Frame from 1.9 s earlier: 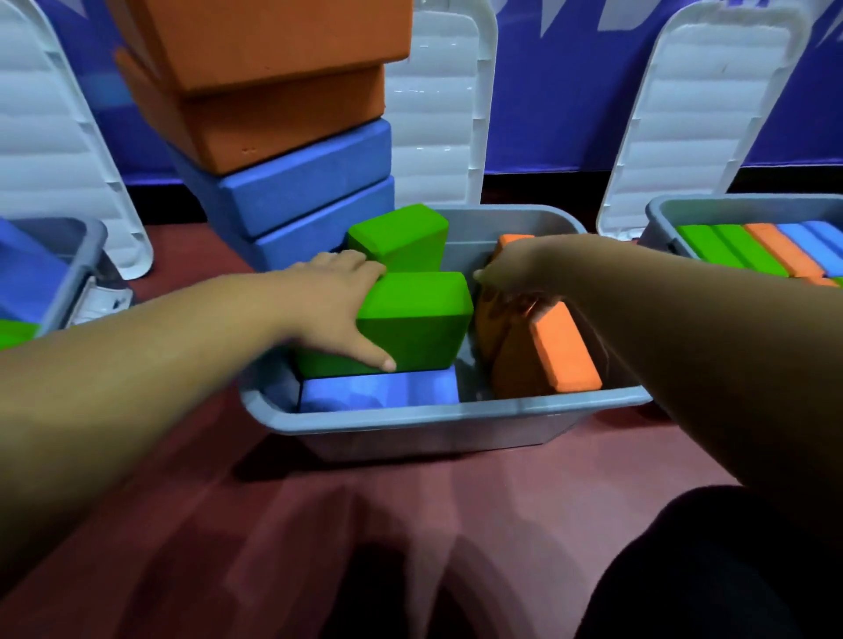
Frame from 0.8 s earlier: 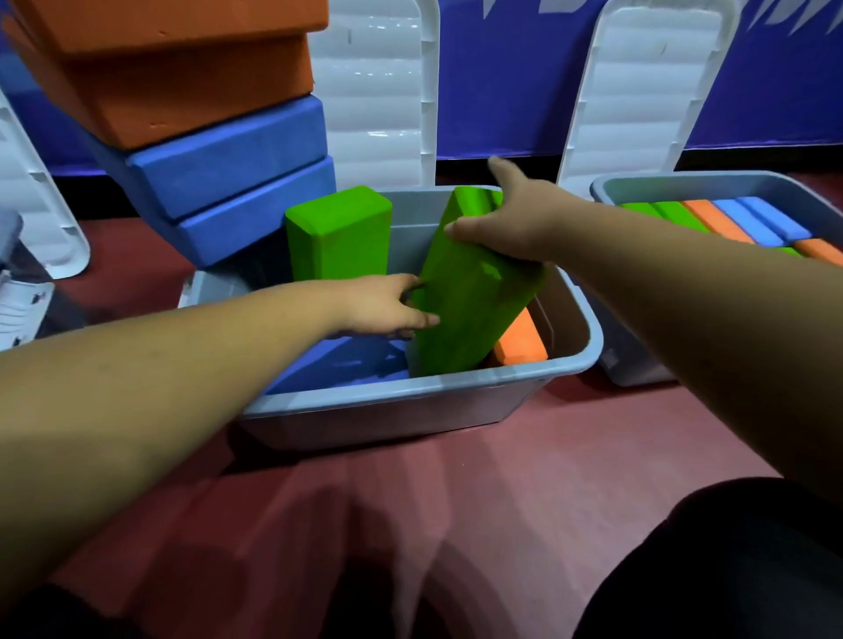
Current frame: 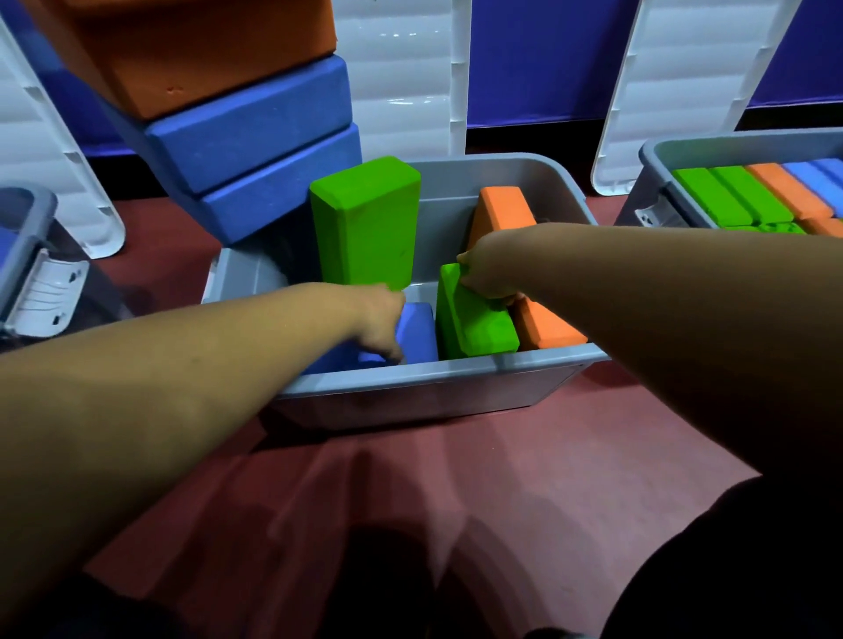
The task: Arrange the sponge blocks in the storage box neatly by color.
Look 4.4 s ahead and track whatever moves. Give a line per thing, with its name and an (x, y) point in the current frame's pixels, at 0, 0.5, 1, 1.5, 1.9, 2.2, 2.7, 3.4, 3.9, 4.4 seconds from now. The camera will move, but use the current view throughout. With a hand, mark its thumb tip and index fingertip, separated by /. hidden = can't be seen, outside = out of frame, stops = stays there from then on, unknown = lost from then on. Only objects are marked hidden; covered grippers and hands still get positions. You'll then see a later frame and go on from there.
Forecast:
blue sponge block: (393, 337) (386, 338) (370, 307) (447, 175) (538, 87) (500, 120) (475, 180) (456, 215) (374, 244) (374, 244)
green sponge block: (366, 224) (366, 224) (366, 224) (366, 224) (366, 224) (366, 224) (366, 224) (366, 224) (366, 224) (371, 241)
left hand: (400, 361)/(388, 319) (361, 379)/(381, 296) (372, 354)/(366, 255) (456, 198)/(447, 117) (489, 185)/(500, 68) (467, 203)/(456, 93) (471, 244)/(462, 214) (468, 280)/(449, 226) (339, 299)/(327, 312) (350, 274)/(353, 213)
right hand: (479, 281)/(482, 270) (469, 273)/(485, 278) (424, 218)/(464, 252) (525, 71)/(479, 121) (602, 48)/(578, 81) (563, 71)/(526, 107) (493, 171)/(493, 195) (491, 248)/(491, 230) (418, 198)/(441, 217) (371, 174)/(398, 220)

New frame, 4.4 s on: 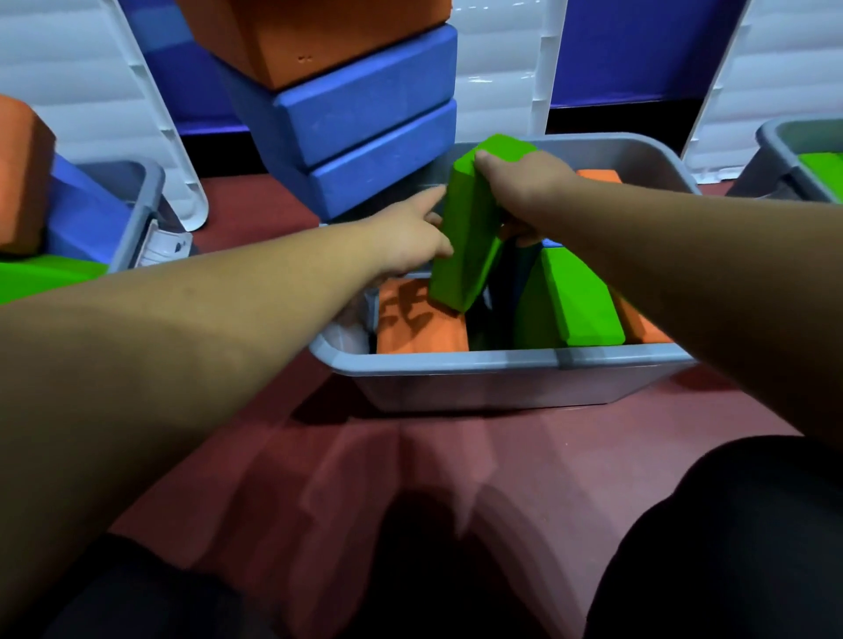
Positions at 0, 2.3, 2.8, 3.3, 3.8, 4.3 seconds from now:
green sponge block: (474, 221) (496, 216) stops
orange sponge block: (420, 319) (420, 319) (422, 312) (425, 303) (434, 253) (519, 251)
right hand: (477, 151)/(499, 201) (459, 327)/(463, 331) (477, 324)/(478, 320) (501, 268)/(498, 285) (487, 147)/(485, 214) (534, 132)/(515, 209)

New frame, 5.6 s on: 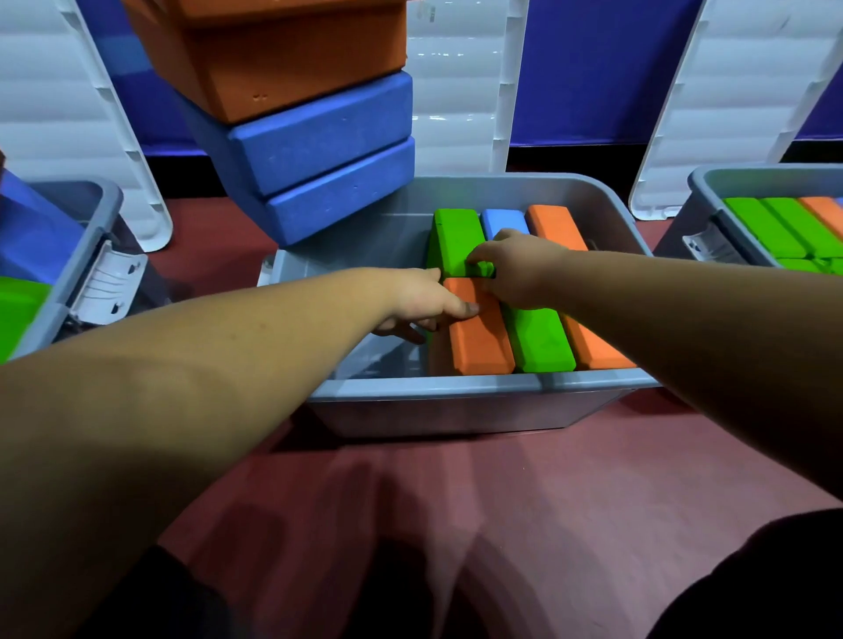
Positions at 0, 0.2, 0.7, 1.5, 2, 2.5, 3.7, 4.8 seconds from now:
orange sponge block: (263, 11) (263, 11) (263, 11) (263, 11) outside outside (567, 168) (586, 163)
orange sponge block: (274, 63) (274, 63) (274, 63) (274, 63) (278, 43) (373, 18) (560, 247) (501, 249)
blue sponge block: (306, 134) (306, 134) (306, 134) (306, 134) (306, 134) (306, 134) (306, 134) (277, 102)
left hand: (482, 314)/(460, 301) (480, 314)/(458, 304) (442, 293)/(444, 305) (169, 69)/(166, 70) (209, 80)/outside (322, 70)/outside (473, 209)/(488, 206) (213, 128)/(229, 163)
right hand: (488, 280)/(468, 256) (506, 276)/(469, 258) (507, 255)/(485, 259) outside (388, 30)/outside (494, 12)/outside (680, 149)/(691, 137) (328, 133)/(324, 95)

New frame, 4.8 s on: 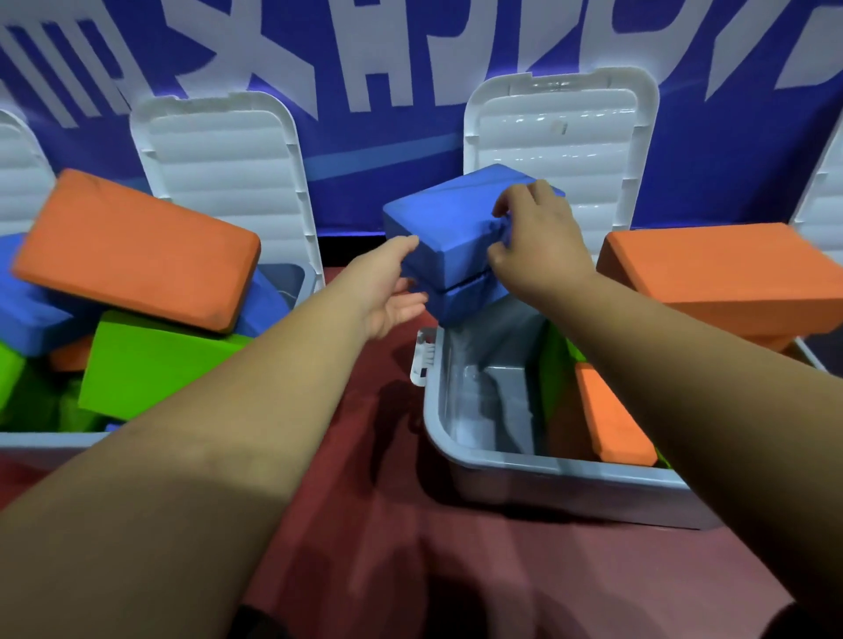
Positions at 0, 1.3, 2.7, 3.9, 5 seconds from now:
blue sponge block: (464, 221) (562, 147) (597, 222) (590, 271) (574, 312)
blue sponge block: (468, 296) (478, 264) (556, 409) stops
left hand: (419, 242)/(417, 263) (455, 268)/(434, 285) (566, 423)/(531, 349) (548, 395)/(522, 305) (538, 382)/(523, 347)
right hand: (505, 246)/(503, 217) (569, 212)/(615, 160) (576, 203)/(626, 190) (553, 240)/(599, 206) (591, 315)/(585, 300)

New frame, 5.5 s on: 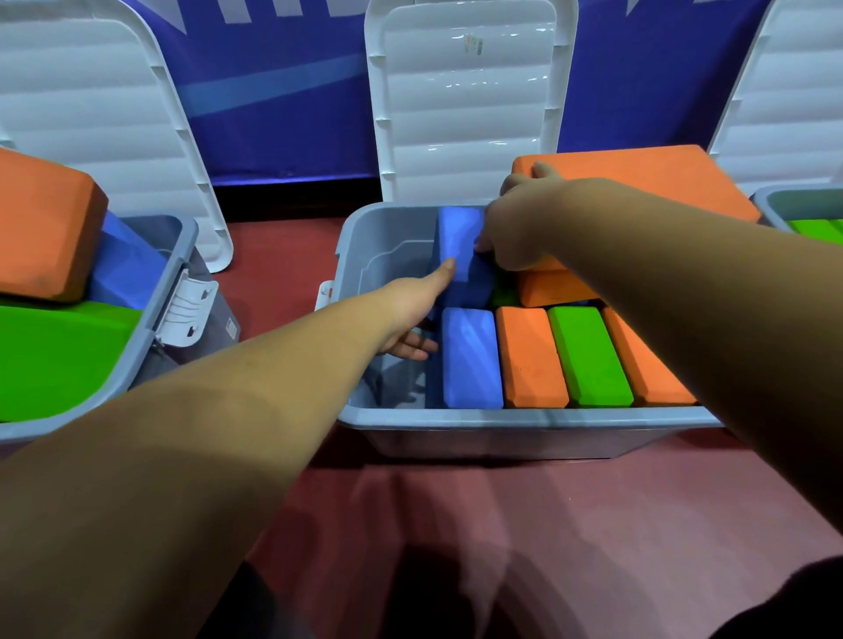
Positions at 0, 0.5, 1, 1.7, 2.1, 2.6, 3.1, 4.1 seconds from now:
orange sponge block: (639, 188) (639, 188) (639, 204) (470, 180) (395, 254) (399, 280) (405, 299) (401, 260)
orange sponge block: (557, 286) (557, 286) (557, 286) (557, 286) (557, 286) (557, 286) (557, 286) (592, 232)
blue sponge block: (464, 253) (452, 270) stops
left hand: (454, 254)/(443, 298) (450, 291)/(438, 315) (522, 176)/(524, 224) (386, 221)/(373, 240) (391, 281)/(392, 274) (388, 253)/(398, 274) (386, 284)/(382, 278) (511, 229)/(495, 219)
right hand: (499, 248)/(493, 247) (532, 180)/(493, 188) (692, 160)/(735, 176) (514, 118)/(542, 140) (419, 230)/(436, 255) (421, 257)/(438, 281) (433, 277)/(436, 278) (659, 191)/(677, 218)

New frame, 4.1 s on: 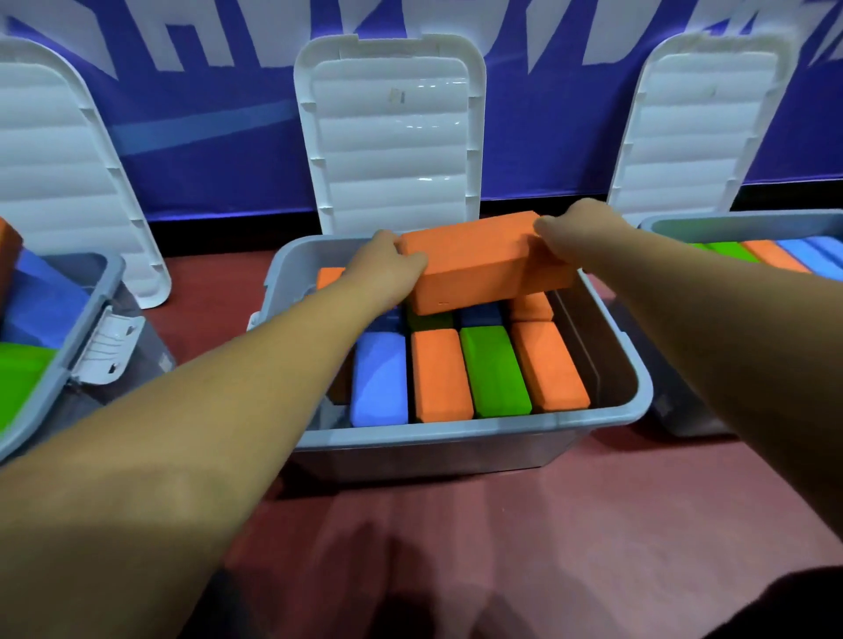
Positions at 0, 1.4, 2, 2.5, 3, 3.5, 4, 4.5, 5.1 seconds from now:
orange sponge block: (485, 261) (298, 340) (325, 376) (326, 384) (323, 379) (319, 350) stops
left hand: (420, 259)/(409, 251) (298, 253)/(317, 300) (305, 348)/(305, 355) unknown
right hand: (544, 224)/(562, 247) (320, 255)/(329, 273) (339, 340)/(364, 331) (334, 352)/(364, 332) (336, 342)/(363, 328) (210, 298)/(241, 329) outside outside outside

